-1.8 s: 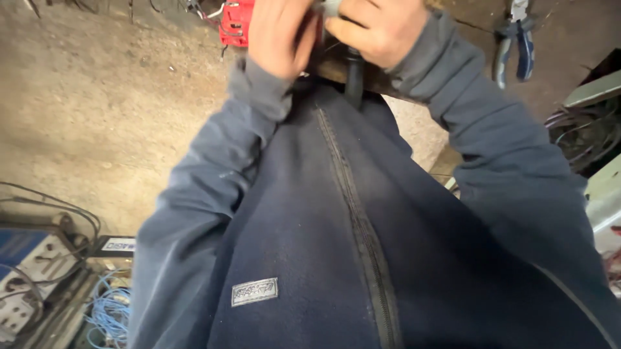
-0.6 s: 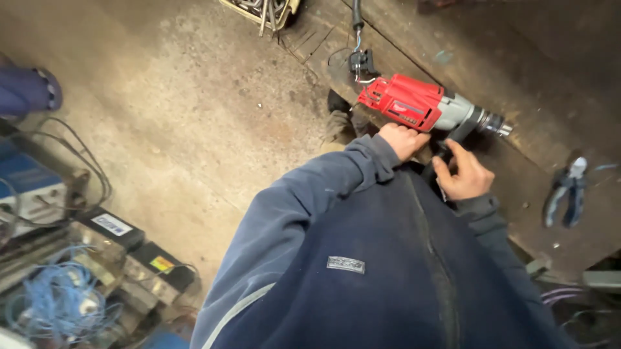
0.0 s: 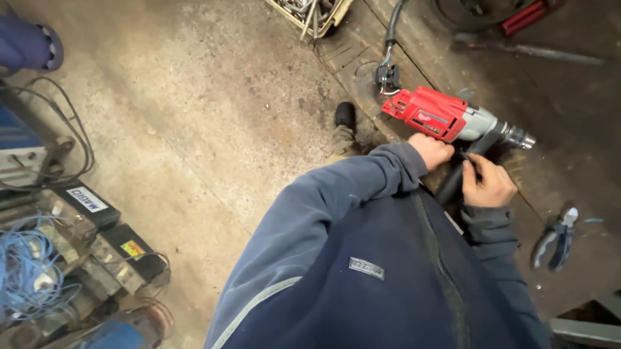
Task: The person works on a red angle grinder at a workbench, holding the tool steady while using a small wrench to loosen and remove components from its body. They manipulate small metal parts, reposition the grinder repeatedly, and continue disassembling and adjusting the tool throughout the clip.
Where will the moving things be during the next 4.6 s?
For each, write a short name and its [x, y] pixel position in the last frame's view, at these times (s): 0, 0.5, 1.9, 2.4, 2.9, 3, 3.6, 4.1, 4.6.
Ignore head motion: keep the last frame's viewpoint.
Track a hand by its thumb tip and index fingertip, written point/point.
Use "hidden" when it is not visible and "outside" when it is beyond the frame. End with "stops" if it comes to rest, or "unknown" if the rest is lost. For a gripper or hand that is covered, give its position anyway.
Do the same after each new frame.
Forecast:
small thin hex key: [460, 154] [445, 153] [393, 83] [387, 89] [394, 71] [392, 72] [399, 86] [393, 82] [389, 83]
bunch of long hex keys: hidden hidden [339, 4] [339, 4] outside outside outside outside outside
left hand: [446, 157]/[443, 155] [430, 154]/[430, 151] [381, 77]/[385, 78] outside outside outside outside outside outside
right hand: [466, 162]/[471, 157] [452, 159]/[457, 151] [398, 94]/[403, 92] [390, 90]/[397, 88] [396, 74]/[401, 70] [394, 74]/[399, 71] [403, 89]/[409, 87] [396, 85]/[402, 83] [392, 85]/[399, 83]

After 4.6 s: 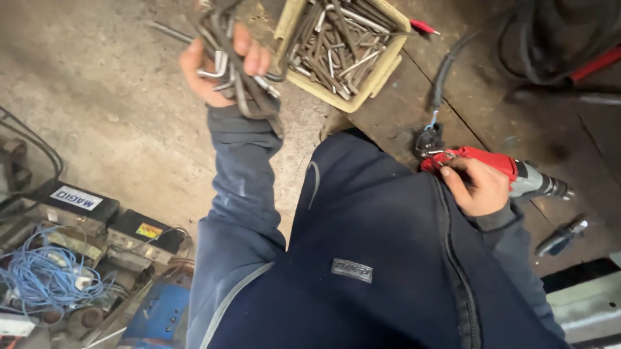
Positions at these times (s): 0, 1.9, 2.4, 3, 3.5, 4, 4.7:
bunch of long hex keys: [233, 58] hidden hidden hidden outside stops

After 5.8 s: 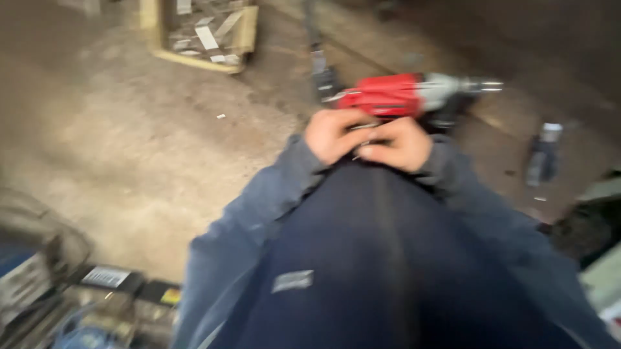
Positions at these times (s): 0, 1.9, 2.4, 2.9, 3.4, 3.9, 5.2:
small thin hex key: [363, 127] hidden [411, 124] stops
silver L-shaped hex key: [361, 150] [423, 83] [433, 81] [444, 74] [438, 68] [439, 73] [440, 66]
right hand: [363, 153]/[357, 147] [436, 76]/[427, 77] [437, 73]/[434, 72] [444, 78]/[442, 75] [437, 72]/[434, 74] [440, 78]/[447, 73] [438, 71]/[435, 74]

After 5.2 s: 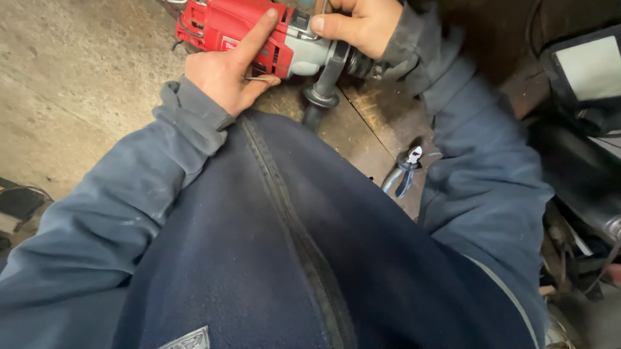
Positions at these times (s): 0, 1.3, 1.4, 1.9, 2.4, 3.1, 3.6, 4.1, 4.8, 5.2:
silver L-shaped hex key: [321, 19] [335, 27] [328, 25] [323, 20] [324, 17] [309, 35] [321, 18] [324, 18] [321, 20] [323, 13]
right hand: [315, 26]/[314, 29] [328, 37]/[333, 34] [322, 31]/[325, 30] [318, 20]/[312, 20] [317, 19]/[323, 34] [325, 55]/[337, 48] [316, 25]/[315, 30] [317, 22]/[319, 32] [317, 29]/[331, 28] [315, 14]/[324, 32]

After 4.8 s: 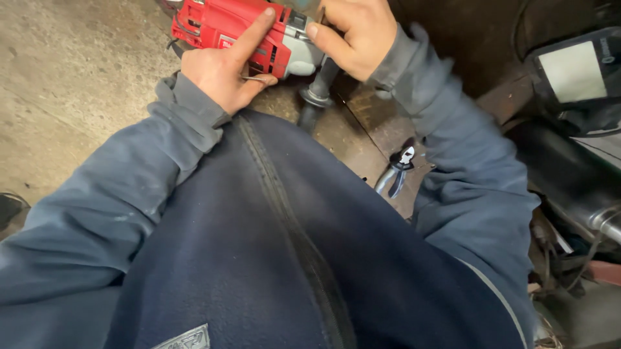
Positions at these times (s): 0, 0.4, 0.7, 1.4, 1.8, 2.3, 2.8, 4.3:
red and grey power drill: [267, 38] [268, 37] [267, 37] [268, 35] [267, 36] [263, 26] [268, 33] [279, 35]
small thin hex key: [255, 80] [256, 79] [255, 81] [256, 75] [253, 78] hidden hidden [271, 24]
silver L-shaped hex key: [318, 21] [320, 15] [317, 14] [345, 8] [321, 14] [318, 11] [310, 15] [306, 25]
left hand: [272, 81]/[269, 8] [274, 81]/[269, 8] [273, 84]/[268, 10] [273, 79]/[267, 4] [273, 80]/[267, 7] [302, 51]/[297, 20] [311, 34]/[306, 18] [285, 33]/[293, 10]
right hand: [315, 30]/[329, 30] [312, 16]/[321, 34] [311, 18]/[319, 30] [328, 26]/[335, 26] [316, 19]/[315, 29] [312, 19]/[314, 27] [317, 12]/outside [316, 4]/[321, 6]

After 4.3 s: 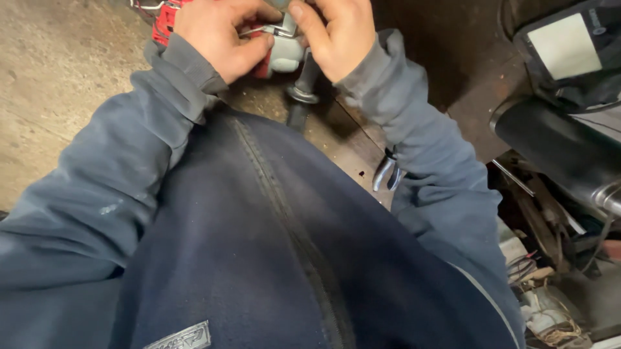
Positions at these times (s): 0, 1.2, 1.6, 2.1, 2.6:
small thin hex key: [252, 31] [258, 29] [248, 60] [245, 65] [245, 66]
silver L-shaped hex key: [287, 29] [294, 24] [298, 19] [294, 21] [294, 26]
left hand: [267, 38]/[274, 15] [275, 40]/[281, 13] [270, 70]/outside [270, 74]/[262, 4] [271, 74]/[262, 6]
right hand: [295, 7]/[300, 8] [306, 2]/[302, 8] outside/[305, 18] outside/[298, 22] [299, 3]/[308, 31]

